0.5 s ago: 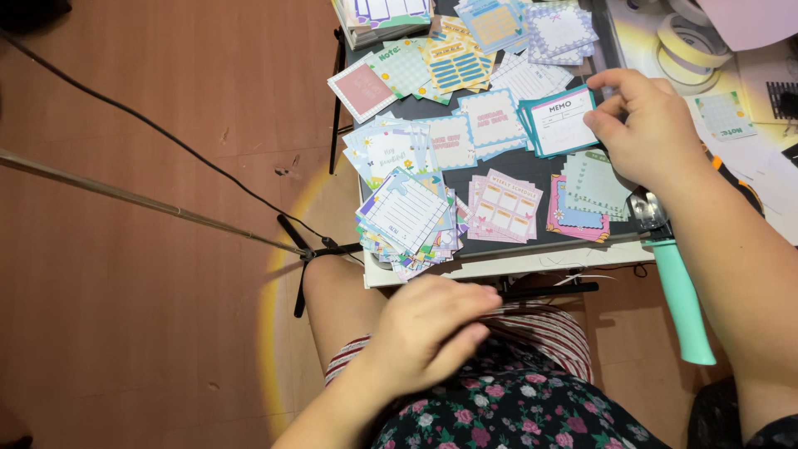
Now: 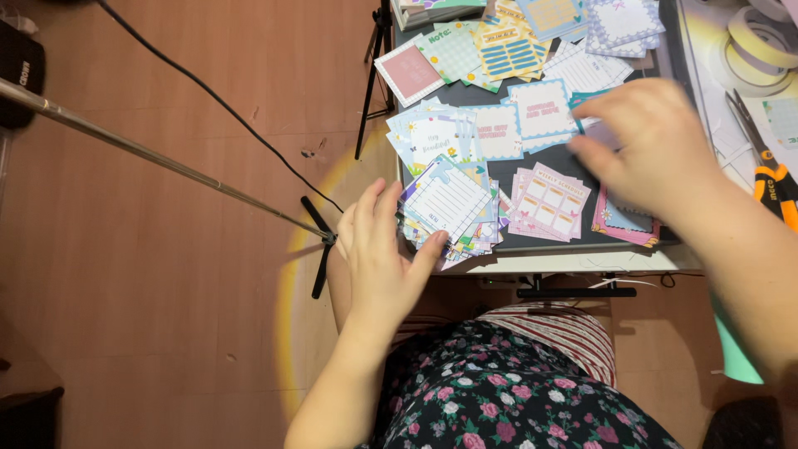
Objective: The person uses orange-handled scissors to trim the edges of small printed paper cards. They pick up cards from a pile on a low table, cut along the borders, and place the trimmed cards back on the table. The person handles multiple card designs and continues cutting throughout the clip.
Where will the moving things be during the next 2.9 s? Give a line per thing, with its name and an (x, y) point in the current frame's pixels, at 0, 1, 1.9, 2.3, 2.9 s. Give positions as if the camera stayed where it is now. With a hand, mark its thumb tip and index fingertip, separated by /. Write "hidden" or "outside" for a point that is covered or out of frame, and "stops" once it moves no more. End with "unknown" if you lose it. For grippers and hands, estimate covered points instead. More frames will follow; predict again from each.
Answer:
white lined card with blue grid border: (446, 200) (441, 211) (591, 53) (594, 46) (586, 57)
left hand: (440, 234)/(400, 190) (450, 243)/(406, 188) (446, 242)/(417, 199) (445, 244)/(418, 204) (448, 244)/(428, 217)
right hand: (577, 143)/(576, 114) (462, 238)/(434, 171) (608, 68)/(602, 49) (608, 66)/(602, 47) (598, 145)/(590, 117)

